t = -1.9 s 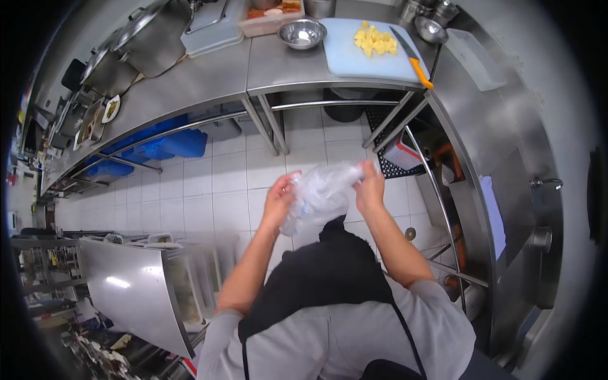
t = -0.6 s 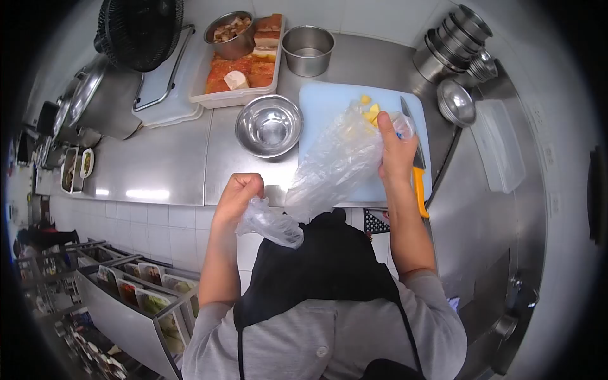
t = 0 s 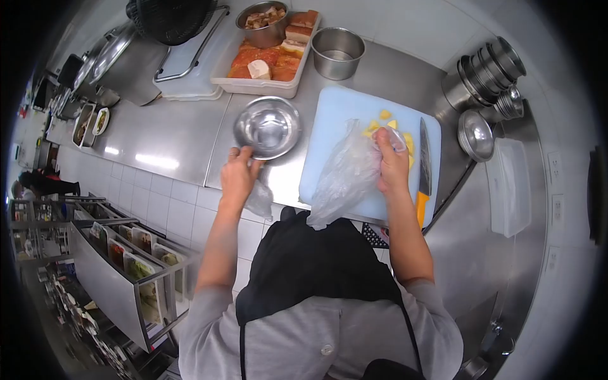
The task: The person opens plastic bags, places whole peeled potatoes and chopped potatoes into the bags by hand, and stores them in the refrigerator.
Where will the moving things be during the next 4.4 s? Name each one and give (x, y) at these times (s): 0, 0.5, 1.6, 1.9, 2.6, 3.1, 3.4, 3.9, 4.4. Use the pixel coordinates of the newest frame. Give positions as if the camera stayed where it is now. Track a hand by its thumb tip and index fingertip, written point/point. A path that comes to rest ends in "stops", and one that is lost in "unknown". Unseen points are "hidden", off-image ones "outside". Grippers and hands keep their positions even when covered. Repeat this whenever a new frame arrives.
clear plastic bag: (347, 173) (316, 179) (316, 151) (311, 156) (321, 163) (349, 163) (348, 174) (331, 154) (299, 126)
clear plastic bag: (259, 199) (266, 206) (301, 204) (288, 190) (288, 217) (266, 156) (300, 96) (292, 118) (292, 118)
shallow steel bowl: (267, 127) (231, 120) stops
left hand: (261, 160)/(251, 151) (272, 148)/(267, 128) (290, 148)/(289, 153) (284, 148)/(280, 138) (291, 186)/(276, 163) (272, 154)/(272, 143) (311, 118)/(308, 104) (306, 158)/(317, 133) (271, 145)/(276, 116)
right hand: (379, 131)/(377, 128) (318, 139)/(325, 135) (362, 150)/(367, 145) (390, 156)/(405, 141) (366, 161)/(363, 155) (396, 166)/(395, 165) (392, 179)/(390, 179) (361, 144)/(358, 145) (321, 124)/(322, 115)

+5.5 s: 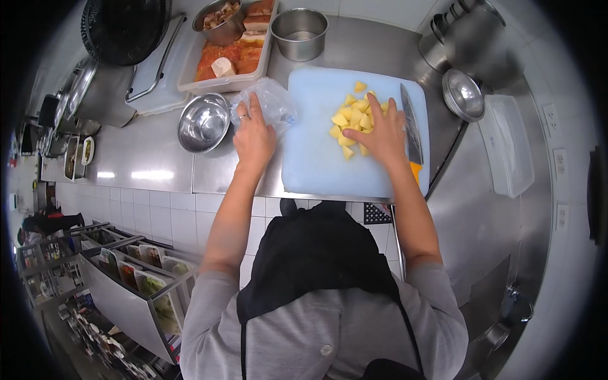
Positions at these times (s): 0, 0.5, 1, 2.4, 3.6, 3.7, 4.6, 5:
clear plastic bag: (271, 104) (281, 110) (274, 116) (324, 112) (326, 107) (324, 95) (304, 89) (311, 100)
chopped potato pieces: (353, 122) (359, 123) (359, 126) (365, 121) (348, 126) (333, 109) (348, 111) (314, 107)
left hand: (269, 127)/(253, 95) (281, 137)/(270, 108) (263, 136)/(246, 101) (305, 137)/(299, 91) (317, 129)/(314, 82) (315, 124)/(305, 77) (320, 115)/(304, 70) (296, 109)/(289, 79)
right hand: (351, 133)/(371, 99) (355, 123)/(357, 100) (371, 101)/(371, 95) (343, 144)/(356, 120) (330, 92)/(330, 85) (314, 100)/(319, 85) (334, 120)/(338, 95) (346, 107)/(342, 93)

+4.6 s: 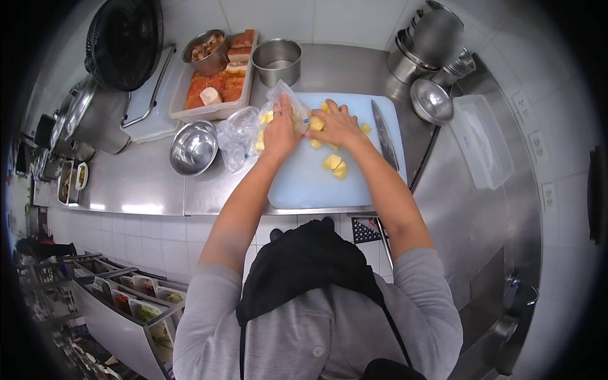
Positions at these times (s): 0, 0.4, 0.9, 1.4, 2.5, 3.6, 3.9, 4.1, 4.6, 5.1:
clear plastic bag: (283, 112) (289, 120) (290, 119) (273, 118) (277, 109) (284, 108) (288, 106) (292, 106) (291, 105) (298, 106)
chopped potato pieces: (321, 125) (292, 121) (295, 121) (277, 121) (280, 124) (284, 111) (286, 109) (290, 110) stops
left hand: (298, 134)/(282, 95) (277, 128)/(269, 103) (286, 135)/(281, 107) (263, 129)/(258, 110) (242, 111)/(239, 102) (270, 103)/(265, 101) (273, 93)/(274, 96) (281, 87)/(286, 91) (269, 77)/(279, 77) (274, 86)/(283, 87)
right hand: (311, 138)/(313, 115) (321, 125)/(317, 114) (353, 104)/(355, 100) (292, 109)/(290, 96) (300, 78)/(299, 78) (323, 133)/(316, 124) (338, 121)/(337, 116) (349, 107)/(349, 103) (320, 80)/(315, 85) (352, 131)/(351, 121)

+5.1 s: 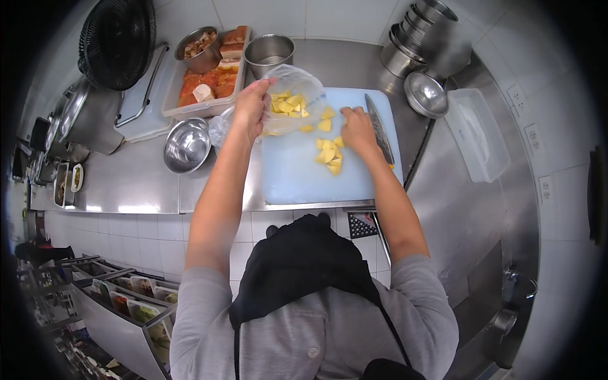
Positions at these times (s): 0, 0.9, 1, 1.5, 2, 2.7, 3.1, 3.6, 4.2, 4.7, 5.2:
clear plastic bag: (291, 101) (287, 102) (288, 102) (284, 106) (289, 102) (289, 102) (290, 104) (285, 101) (285, 100) (279, 107) (296, 98)
chopped potato pieces: (288, 104) (285, 106) (285, 106) (283, 103) (289, 105) (288, 106) (290, 105) (286, 103) (285, 103) (277, 105) (300, 123)
left hand: (266, 81)/(276, 81) (261, 84)/(273, 85) (261, 84)/(273, 85) (264, 79)/(275, 79) (263, 85)/(273, 83) (263, 86)/(273, 85) (268, 86)/(280, 86) (260, 88)/(270, 86) (260, 86)/(271, 86) (247, 88)/(257, 88) (268, 75)/(276, 74)
right hand: (346, 125)/(345, 115) (324, 117)/(326, 110) (328, 109)/(332, 107) (286, 76)/(289, 66) (317, 158)/(320, 140) (352, 115)/(352, 112) (302, 77)/(299, 78) (326, 147)/(328, 134) (340, 93)/(339, 98) (318, 85)/(324, 82) (327, 55)/(333, 54)

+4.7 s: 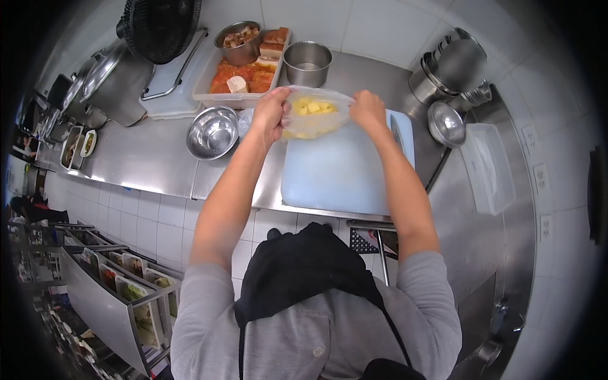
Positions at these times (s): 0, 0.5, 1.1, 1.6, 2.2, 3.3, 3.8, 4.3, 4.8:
clear plastic bag: (313, 112) (337, 107) (353, 118) (319, 126) (290, 119) (271, 128) (271, 128) (271, 128) hidden
chopped potato pieces: (312, 110) (335, 132) (335, 143) (327, 163) (278, 143) (266, 139) (266, 139) (266, 139) hidden
left hand: (287, 88)/(296, 90) (315, 80)/(321, 80) (359, 89)/(362, 84) (334, 136)/(328, 116) (280, 113)/(281, 100) (247, 338)/(246, 336) (178, 332)/(174, 327) (115, 294)/(107, 292) (119, 295)/(110, 296)
right hand: (352, 99)/(358, 97) (369, 72)/(374, 72) (338, 105)/(342, 94) (317, 123)/(310, 114) (324, 154)/(323, 149) (251, 259)/(251, 257) (299, 280)/(302, 280) (188, 251)/(192, 250) (160, 268)/(161, 267)

